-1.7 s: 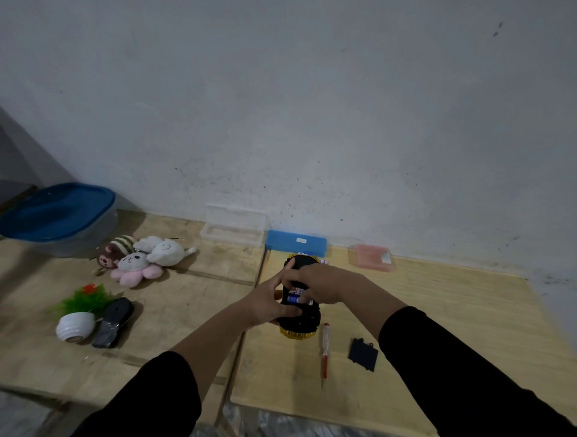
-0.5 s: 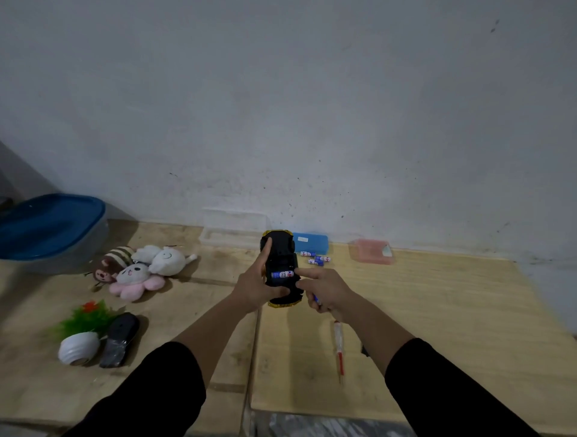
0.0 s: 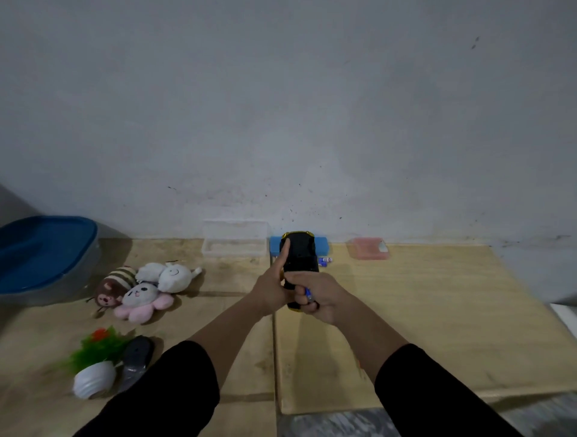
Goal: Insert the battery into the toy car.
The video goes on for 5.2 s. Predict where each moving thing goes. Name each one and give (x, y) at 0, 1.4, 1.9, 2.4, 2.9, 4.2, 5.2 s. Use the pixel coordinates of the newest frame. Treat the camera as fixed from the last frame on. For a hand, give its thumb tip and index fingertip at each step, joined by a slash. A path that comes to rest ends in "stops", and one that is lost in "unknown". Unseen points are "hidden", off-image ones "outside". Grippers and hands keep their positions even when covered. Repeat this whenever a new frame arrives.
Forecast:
gold toy car: (300, 268) (276, 269) (279, 276) (282, 283) (290, 277) (328, 244) (315, 250)
blue and white AA battery: hidden (278, 276) (277, 278) (295, 282) (296, 281) hidden hidden
left hand: (302, 298)/(287, 240) (279, 295)/(269, 233) (280, 300)/(271, 240) (286, 308)/(278, 245) (290, 300)/(279, 240) (338, 261)/(306, 218) (330, 255)/(313, 230)
right hand: (288, 281)/(283, 280) (286, 275)/(286, 263) (284, 273)/(286, 271) (292, 263)/(289, 260) (286, 259)/(296, 261) (315, 226)/(320, 202) (319, 224)/(316, 209)

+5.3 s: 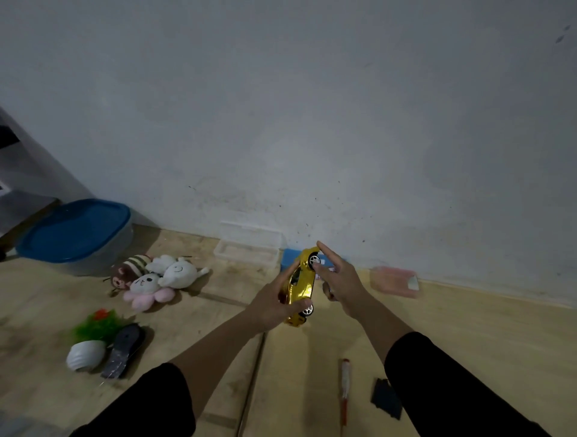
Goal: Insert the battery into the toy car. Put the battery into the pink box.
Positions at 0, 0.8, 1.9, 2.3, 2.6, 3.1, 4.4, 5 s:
gold toy car: (300, 286) (276, 360) (276, 343) stops
left hand: (317, 301)/(302, 261) (285, 393)/(279, 334) (381, 291)/(380, 267) (387, 284)/(386, 267) (382, 286)/(385, 267) (379, 285)/(384, 266) (379, 288)/(390, 252) (394, 291)/(383, 249)
right hand: (314, 262)/(317, 242) (295, 342)/(293, 327) (415, 288)/(405, 273) (408, 314)/(400, 293) (408, 296)/(399, 289) (402, 284)/(398, 286) (426, 276)/(404, 264) (393, 286)/(384, 274)

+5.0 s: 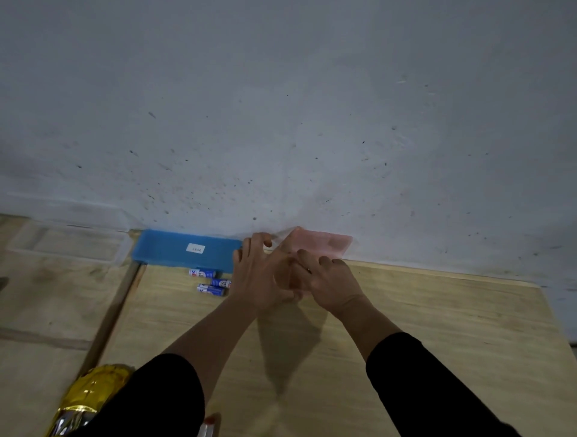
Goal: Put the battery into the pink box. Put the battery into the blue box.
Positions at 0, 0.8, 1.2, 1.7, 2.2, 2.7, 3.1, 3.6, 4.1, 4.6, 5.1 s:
small pink plastic box: (311, 254) (311, 269) stops
left hand: (306, 289)/(293, 226) (301, 303)/(295, 241) (299, 305)/(295, 269) (295, 297)/(304, 257) (195, 274)/(197, 233) (151, 281)/(168, 246) (145, 277)/(169, 244) (143, 275)/(169, 244) (143, 289)/(171, 255) (135, 276)/(165, 244) (97, 370)/(100, 310)
right hand: (308, 278)/(296, 260) (329, 278)/(332, 246) (316, 301)/(325, 285) (314, 302)/(319, 261) (225, 290)/(251, 251) (160, 304)/(216, 274) (168, 304)/(194, 288) (171, 300)/(181, 271) (172, 312)/(194, 294) (167, 316)/(171, 269) (106, 423)/(128, 348)

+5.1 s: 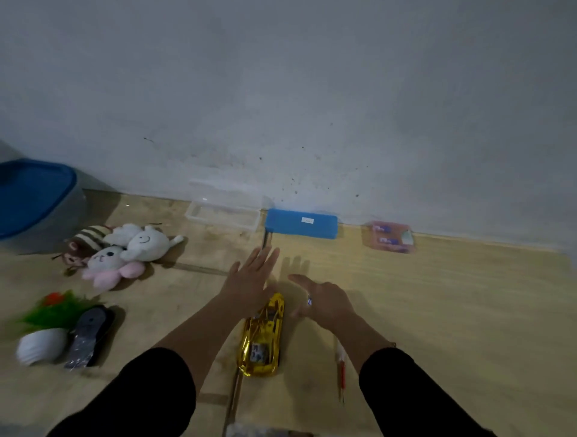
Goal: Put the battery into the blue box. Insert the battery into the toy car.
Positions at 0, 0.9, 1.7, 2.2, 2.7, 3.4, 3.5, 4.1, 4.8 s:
gold toy car: (262, 335) (266, 325) (250, 246) (213, 254) (211, 260) (220, 249) (225, 246) (239, 228) (247, 236)
blue and white AA battery: hidden hidden hidden hidden hidden (227, 223) (232, 223) (245, 209) (252, 218)
left hand: (279, 280)/(276, 245) (274, 351)/(259, 302) (257, 259)/(232, 201) (213, 290)/(190, 193) (203, 296)/(201, 199) (215, 282)/(203, 193) (219, 281)/(205, 192) (244, 260)/(211, 177) (246, 267)/(226, 185)
right hand: (288, 312)/(289, 272) (271, 342)/(276, 291) (255, 242)/(259, 194) (215, 246)/(209, 197) (195, 200)/(223, 217) (216, 229)/(215, 209) (221, 222)/(227, 207) (252, 194)/(259, 197) (252, 195)/(265, 176)

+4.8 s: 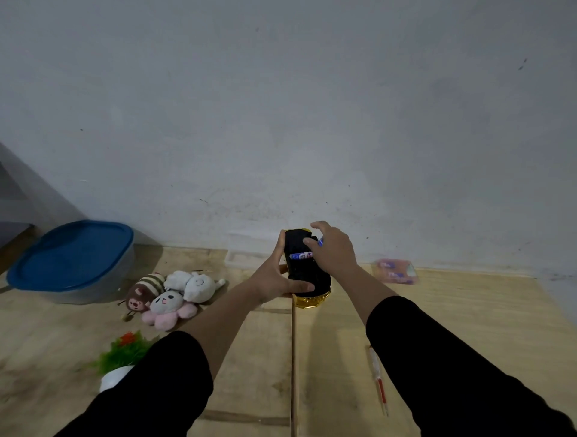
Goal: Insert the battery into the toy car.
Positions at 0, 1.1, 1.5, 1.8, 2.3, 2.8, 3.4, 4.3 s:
gold toy car: (307, 268) (298, 267) (292, 264) (293, 261) (294, 260) (301, 262) (297, 258) (291, 251)
blue and white AA battery: (301, 256) (283, 253) (278, 250) (277, 246) hidden hidden hidden (269, 238)
blue and white AA battery: hidden (292, 242) (292, 241) (292, 240) hidden hidden (285, 246) (270, 244)
left hand: (312, 290)/(286, 231) (301, 287)/(278, 231) (296, 283)/(273, 228) (297, 282)/(274, 226) (296, 280)/(275, 225) (303, 283)/(285, 226) (299, 275)/(279, 224) (294, 267)/(273, 220)
right hand: (306, 238)/(312, 224) (293, 251)/(296, 238) (292, 255)/(294, 251) (289, 247)/(291, 241) (285, 245)/(276, 242) (286, 248)/(288, 232) (295, 247)/(279, 244) (288, 238)/(296, 228)

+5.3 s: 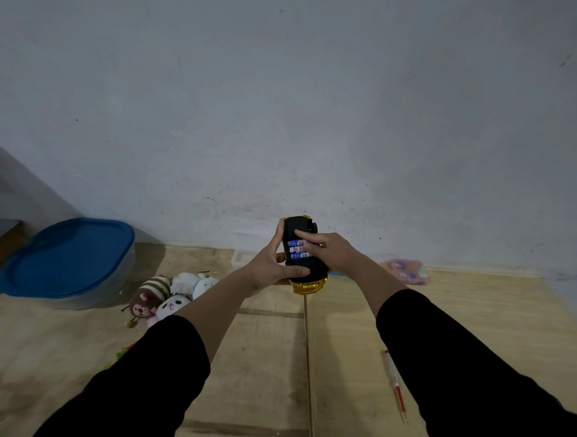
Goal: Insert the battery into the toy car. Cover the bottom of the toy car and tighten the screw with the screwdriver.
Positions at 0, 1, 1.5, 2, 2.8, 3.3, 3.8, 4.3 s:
gold toy car: (305, 255) (314, 272) (325, 301) (351, 305) (398, 310) (402, 308) (395, 323) (400, 327)
black battery cover: hidden hidden hidden hidden (447, 381) (447, 381) (448, 378) (447, 357)
blue and white AA battery: (300, 255) (339, 308) stops
left hand: (307, 273)/(285, 221) (314, 300)/(299, 237) (322, 331)/(312, 262) (354, 330)/(338, 268) (409, 339)/(377, 273) (412, 335)/(382, 274) (405, 352)/(374, 292) (409, 355)/(379, 295)
right hand: (302, 243)/(294, 229) (322, 264)/(314, 241) (329, 297)/(328, 268) (353, 297)/(358, 268) (394, 305)/(389, 273) (400, 302)/(394, 273) (428, 373)/(421, 321) (440, 354)/(429, 319)

